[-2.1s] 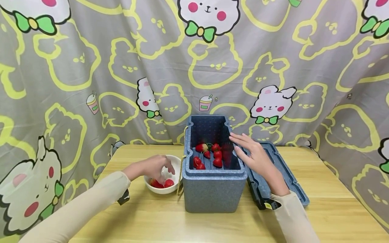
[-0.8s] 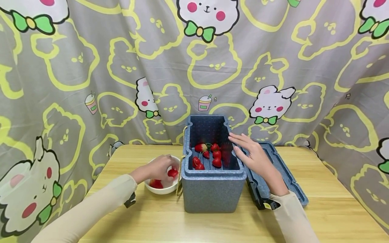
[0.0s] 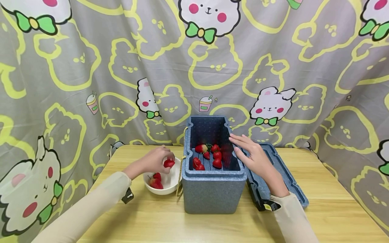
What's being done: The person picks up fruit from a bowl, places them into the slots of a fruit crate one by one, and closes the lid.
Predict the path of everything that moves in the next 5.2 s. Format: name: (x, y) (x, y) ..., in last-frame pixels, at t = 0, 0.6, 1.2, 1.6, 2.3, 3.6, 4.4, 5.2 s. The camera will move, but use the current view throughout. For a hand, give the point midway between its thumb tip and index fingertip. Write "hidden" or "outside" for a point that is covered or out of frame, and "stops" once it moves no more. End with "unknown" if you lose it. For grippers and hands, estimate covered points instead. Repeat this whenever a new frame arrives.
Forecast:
red strawberry: (169, 163) (167, 146) (175, 127) (187, 120) (202, 131) hidden hidden hidden
left hand: (171, 166) (169, 149) (177, 128) (190, 121) (205, 133) (207, 133) (189, 132) (164, 162)

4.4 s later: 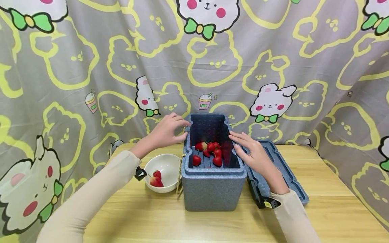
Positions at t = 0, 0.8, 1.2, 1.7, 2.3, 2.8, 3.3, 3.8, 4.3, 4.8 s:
small red strawberry: (157, 174) (157, 174) (157, 174) (158, 173) (163, 172) (165, 169) (168, 159) (168, 143) (168, 123) (180, 112)
left hand: (188, 130) (164, 160) (157, 170) (157, 174) (163, 174) (166, 173) (167, 161) (167, 144) (166, 124) (179, 113)

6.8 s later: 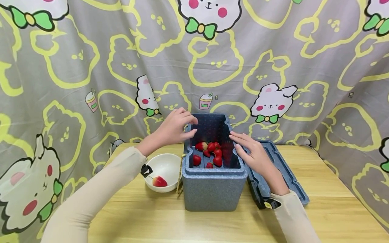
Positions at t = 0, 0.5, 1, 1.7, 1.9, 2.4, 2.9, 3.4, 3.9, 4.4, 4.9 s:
large red strawberry with pale top: (159, 182) (159, 182) (159, 182) (162, 180) (163, 178) (165, 176) (166, 176) (168, 168) (171, 155) (170, 143) (174, 125)
left hand: (196, 127) (178, 136) (168, 165) (161, 179) (162, 179) (164, 179) (166, 179) (169, 171) (171, 158) (171, 146) (175, 127)

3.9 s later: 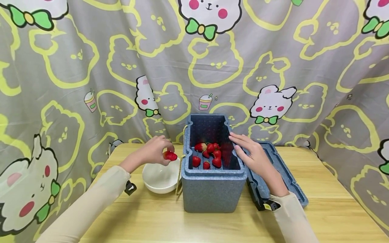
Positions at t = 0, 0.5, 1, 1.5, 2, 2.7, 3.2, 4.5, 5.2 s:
large red strawberry with pale top: (170, 156) (170, 144) (174, 126) (183, 114) (194, 115) (205, 128) (208, 136) (212, 166) (212, 166)
left hand: (170, 159) (170, 147) (175, 128) (184, 115) (195, 116) (207, 129) (209, 138) (206, 137) (201, 109)
right hand: (233, 143) (233, 143) (233, 143) (233, 143) (233, 144) (233, 144) (233, 144) (233, 144) (238, 137)

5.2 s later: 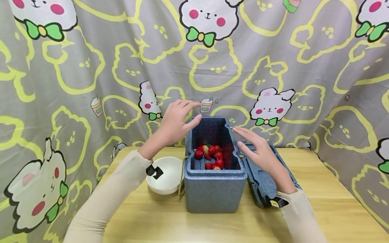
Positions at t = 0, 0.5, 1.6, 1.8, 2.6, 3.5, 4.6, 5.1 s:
blue-gray foam crate lid: (272, 175) (272, 175) (272, 175) (272, 175) (273, 173) (283, 153) (242, 96) (220, 96)
left hand: (202, 111) (228, 110) (257, 163) (253, 166) (253, 173) (265, 154) (220, 100) (191, 96)
right hand: (237, 137) (260, 126) (290, 152) (289, 158) (286, 168) (300, 150) (271, 98) (251, 94)

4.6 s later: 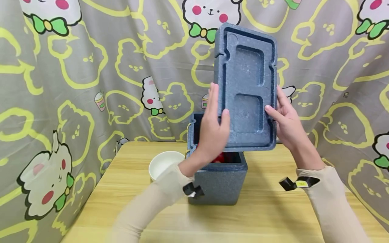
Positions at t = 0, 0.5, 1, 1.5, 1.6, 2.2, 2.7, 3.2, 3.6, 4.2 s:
blue-gray foam crate lid: (247, 90) (224, 91) (220, 83) (218, 82) (218, 82) (220, 106) (215, 120) (216, 130) (215, 134) (215, 135)
left hand: (222, 96) (194, 92) (187, 90) (183, 88) (182, 88) (185, 97) (187, 111) (189, 122) (188, 126) (187, 127)
right hand: (271, 94) (253, 90) (250, 90) (246, 89) (245, 89) (244, 100) (239, 115) (240, 125) (238, 128) (239, 131)

